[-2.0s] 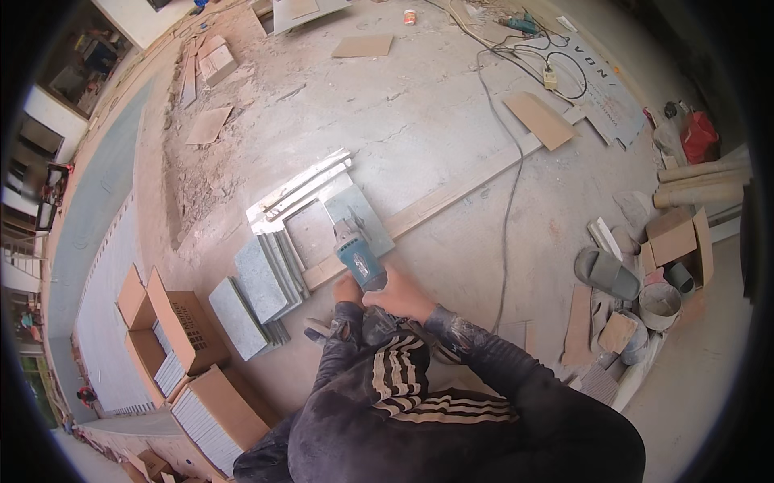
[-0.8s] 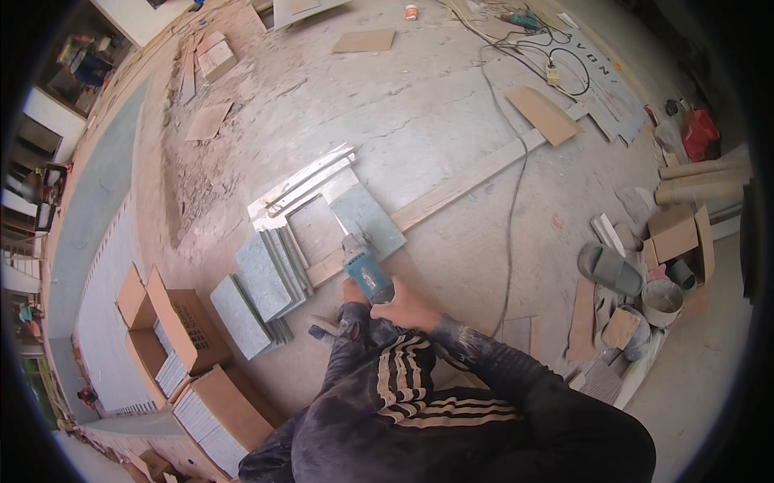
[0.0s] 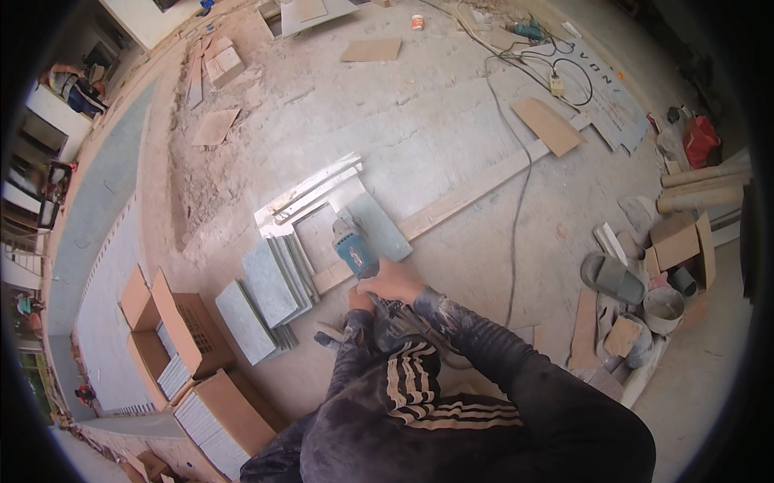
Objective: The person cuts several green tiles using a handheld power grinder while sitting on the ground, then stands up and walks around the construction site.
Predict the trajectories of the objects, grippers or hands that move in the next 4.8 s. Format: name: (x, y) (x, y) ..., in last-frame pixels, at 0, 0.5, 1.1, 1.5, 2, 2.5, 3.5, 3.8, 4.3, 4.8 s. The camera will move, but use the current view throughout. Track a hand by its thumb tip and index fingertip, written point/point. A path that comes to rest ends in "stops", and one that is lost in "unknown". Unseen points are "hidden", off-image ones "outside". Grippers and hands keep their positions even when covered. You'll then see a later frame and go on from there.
teal angle grinder: (356, 252) (369, 260) (371, 256) (366, 245) (394, 270) (373, 240) (364, 257) (360, 257) (396, 272) (450, 296)
left hand: (370, 283)/(371, 281) (373, 283)/(378, 280) (374, 281)/(379, 278) (376, 278)/(382, 278) (377, 275)/(384, 279) (376, 277)/(384, 278) (359, 275)/(367, 279) (359, 275)/(366, 278) (360, 274)/(367, 277) (364, 264)/(365, 267)
right hand: (362, 288)/(381, 268) (383, 295)/(391, 273) (378, 292)/(387, 276) (380, 278)/(391, 257) (404, 306)/(412, 283) (382, 273)/(394, 254) (385, 285)/(385, 262) (380, 285)/(380, 262) (419, 300)/(419, 277) (469, 329)/(465, 309)

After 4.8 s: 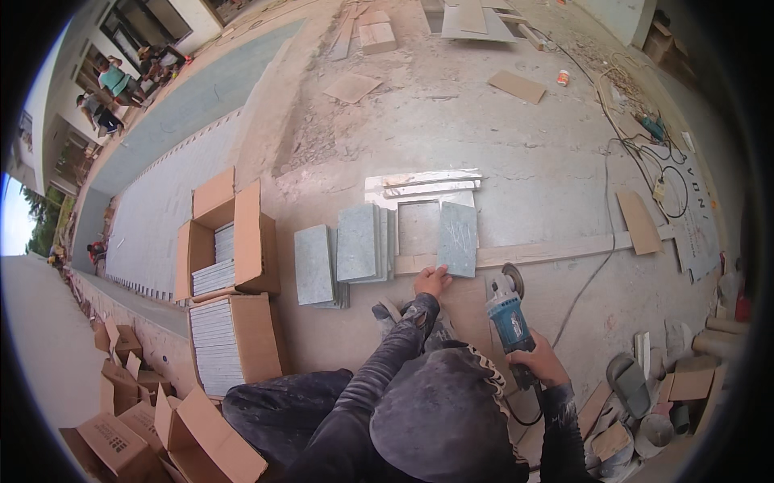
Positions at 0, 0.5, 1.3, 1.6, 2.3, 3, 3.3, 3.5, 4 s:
teal angle grinder: (509, 322) (531, 322) (516, 295) (527, 283) (526, 271) (518, 279) (526, 285) (529, 285) (537, 286)
green stone tile: (457, 239) (385, 224) (314, 208) (325, 182) (340, 187) stops
green stone tile: (356, 242) (356, 242) (356, 242) (356, 242) (356, 242) (357, 236) (358, 232) (364, 223) (424, 226)
left hand: (443, 265)/(442, 267) (364, 258)/(368, 258) (303, 231)/(307, 230) (310, 199)/(313, 200) (333, 196)/(329, 200) (377, 251)/(344, 240) (370, 246)/(339, 234) (362, 236)/(359, 227) (388, 238)/(434, 227)
right hand: (511, 357)/(514, 340) (531, 357)/(534, 344) (517, 329)/(522, 317) (524, 317)/(528, 306) (521, 303)/(524, 297) (512, 311)/(518, 300) (518, 315)/(521, 305) (525, 317)/(528, 309) (529, 316)/(532, 309)

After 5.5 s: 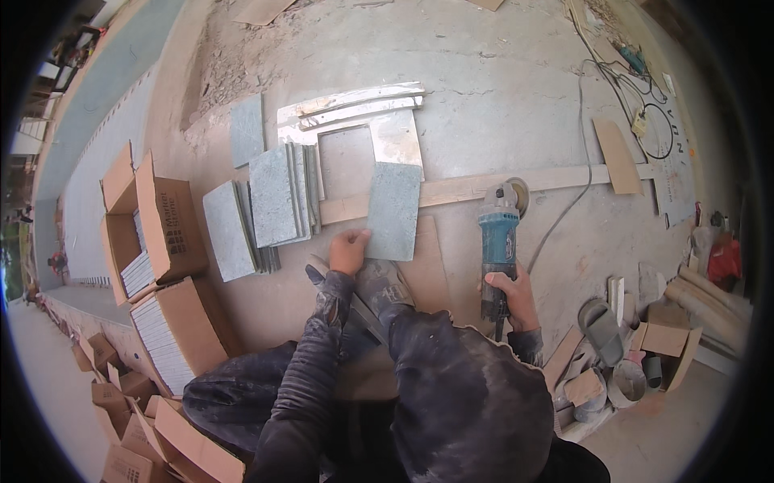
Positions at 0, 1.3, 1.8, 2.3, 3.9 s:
teal angle grinder: (498, 242) (415, 223) (395, 233) (393, 227) (402, 191)
green stone tile: (393, 211) (402, 169) stops
left hand: (370, 232)/(363, 230) (391, 235)/(397, 235) (390, 240)/(391, 236) (389, 243)/(389, 240) (386, 229)/(394, 228)
right hand: (491, 275)/(494, 266) (413, 269)/(419, 248) (392, 277)/(406, 257) (389, 271)/(401, 252) (402, 232)/(415, 218)

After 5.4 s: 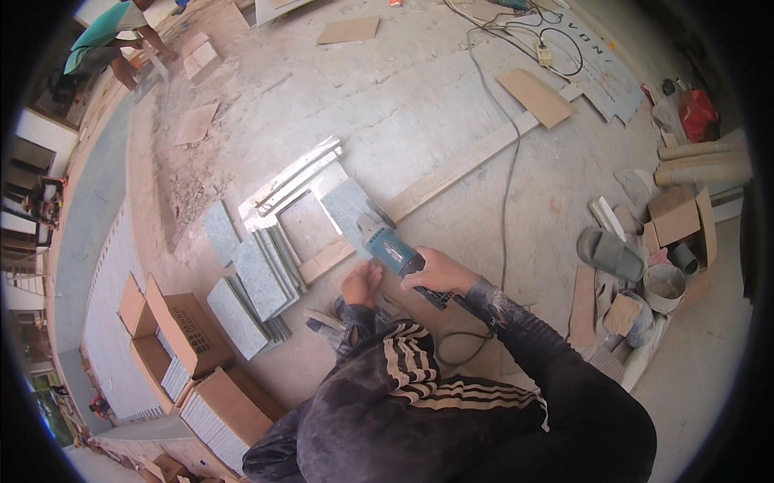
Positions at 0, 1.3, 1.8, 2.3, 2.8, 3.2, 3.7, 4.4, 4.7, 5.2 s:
teal angle grinder: (392, 251) (386, 261) (439, 277) (446, 260) (429, 244) (425, 247) (417, 247) (420, 247) (427, 240) (429, 232)
green stone tile: (354, 211) (350, 214) (348, 217) (217, 227) (222, 225) (226, 228) (219, 226) stops
green stone tile: (259, 277) (259, 277) (259, 277) (259, 277) (259, 277) (259, 277) (259, 277) (265, 274) (242, 256) (268, 260)
left hand: (361, 263)/(366, 262) (351, 264)/(357, 261) (342, 252)/(344, 251) (216, 255)/(219, 254) (220, 250)/(222, 249) (220, 254)/(225, 257) (274, 265)/(251, 259) (272, 252)/(234, 245) (247, 250)/(222, 231) (226, 253)/(264, 213)
right hand: (407, 284)/(411, 263) (410, 288)/(407, 265) (459, 313)/(455, 292) (465, 296)/(462, 276) (446, 280)/(442, 260) (440, 282)/(437, 263) (433, 281)/(430, 264) (434, 281)/(432, 266) (440, 275)/(438, 259) (442, 268)/(440, 253)

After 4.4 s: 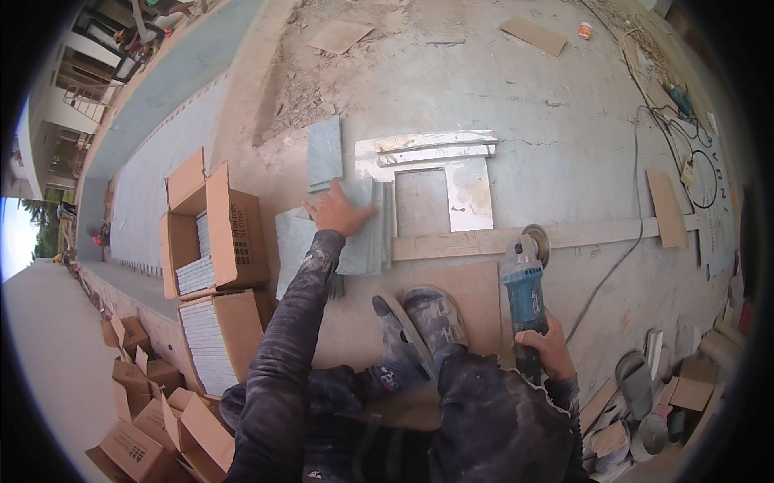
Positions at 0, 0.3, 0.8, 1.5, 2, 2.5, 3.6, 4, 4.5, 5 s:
teal angle grinder: (526, 296) (535, 293) (543, 288) (550, 288) (551, 287) (546, 287) (467, 275) (466, 279) (462, 274) (452, 231)
green stone tile: (353, 226) (350, 202) (387, 229) (465, 226) (461, 227) (466, 224) (475, 217) stops
left hand: (373, 208)/(335, 179) (361, 201)/(337, 162) (344, 198)/(405, 175) (480, 209)/(448, 191) (444, 237)/(425, 220) (447, 263)/(450, 263) (454, 268)/(462, 265) (450, 267)/(458, 264) (453, 269)/(458, 268) (449, 263)/(456, 258)
right hand: (522, 335)/(524, 317) (530, 332)/(532, 314) (536, 329)/(538, 311) (542, 328)/(545, 314) (543, 325)/(545, 310) (538, 326)/(539, 310) (461, 317)/(473, 300) (458, 319)/(471, 300) (453, 314)/(464, 296) (450, 272)/(467, 257)

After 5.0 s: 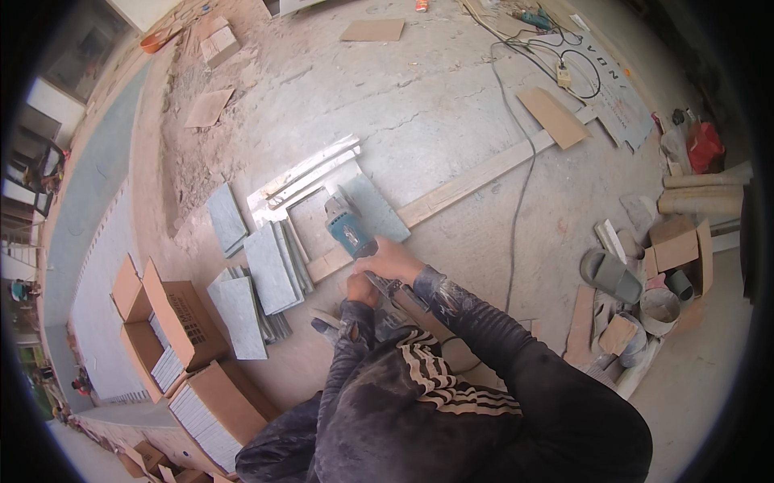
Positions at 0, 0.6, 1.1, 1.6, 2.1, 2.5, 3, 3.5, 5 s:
teal angle grinder: (351, 234) (386, 262) (364, 228) (392, 257) (375, 226) (404, 256) (364, 239) (385, 247) (454, 260)
green stone tile: (374, 213) (372, 211) (374, 212) (368, 212) (372, 213) (364, 210) (363, 210) (362, 209) (223, 215)
left hand: (369, 263)/(374, 256) (370, 263)/(379, 258) (370, 265)/(376, 260) (373, 264)/(378, 261) (372, 261)/(376, 260) (369, 260)/(374, 260) (363, 264)/(367, 258) (363, 261)/(368, 259) (218, 236)/(219, 235)
right hand: (364, 268)/(376, 250) (394, 296)/(401, 278) (374, 262)/(386, 246) (400, 290)/(404, 273) (386, 257)/(390, 241) (419, 290)/(421, 267) (385, 267)/(381, 240) (407, 277)/(401, 252) (471, 296)/(467, 278)

